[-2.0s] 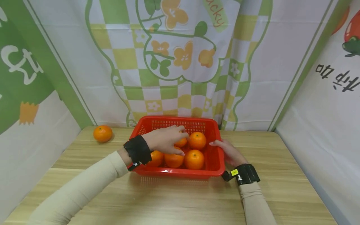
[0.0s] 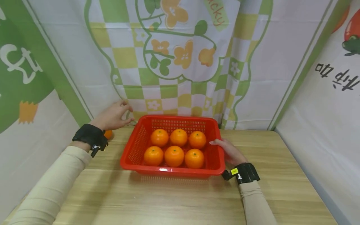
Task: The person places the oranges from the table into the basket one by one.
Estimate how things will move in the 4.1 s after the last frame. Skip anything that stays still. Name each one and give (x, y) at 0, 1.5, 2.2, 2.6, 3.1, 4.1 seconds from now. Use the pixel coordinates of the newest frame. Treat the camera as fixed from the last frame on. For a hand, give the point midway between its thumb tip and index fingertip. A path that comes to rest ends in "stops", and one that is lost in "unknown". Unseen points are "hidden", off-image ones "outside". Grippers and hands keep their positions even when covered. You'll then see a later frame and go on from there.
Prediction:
left hand: (130, 117) (109, 122) (106, 127) (108, 129) (109, 130) (110, 130)

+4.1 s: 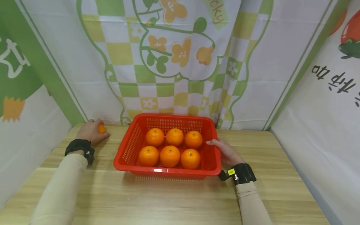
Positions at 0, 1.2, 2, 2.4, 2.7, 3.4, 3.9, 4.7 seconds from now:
orange: (97, 131) (97, 132) (97, 130) (98, 127) (99, 127) (101, 125) (107, 122) (120, 118)
left hand: (104, 129) (102, 130) (102, 129) (104, 126) (106, 126) (108, 125) (114, 123) (126, 120)

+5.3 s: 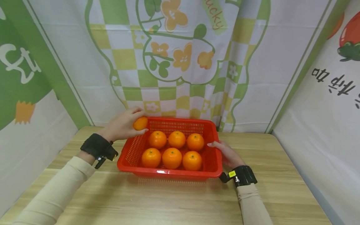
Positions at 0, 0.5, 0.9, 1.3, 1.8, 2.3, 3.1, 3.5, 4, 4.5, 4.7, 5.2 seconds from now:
orange: (139, 122) (148, 125) (154, 126) (164, 129) (171, 131) (177, 138) (183, 140) (185, 142) (186, 142) (186, 145) (185, 148) (184, 151)
left hand: (144, 125) (153, 127) (159, 128) (167, 132) (175, 136) (179, 142) (186, 146) (187, 147) (188, 147) (187, 150) (186, 151) (185, 155)

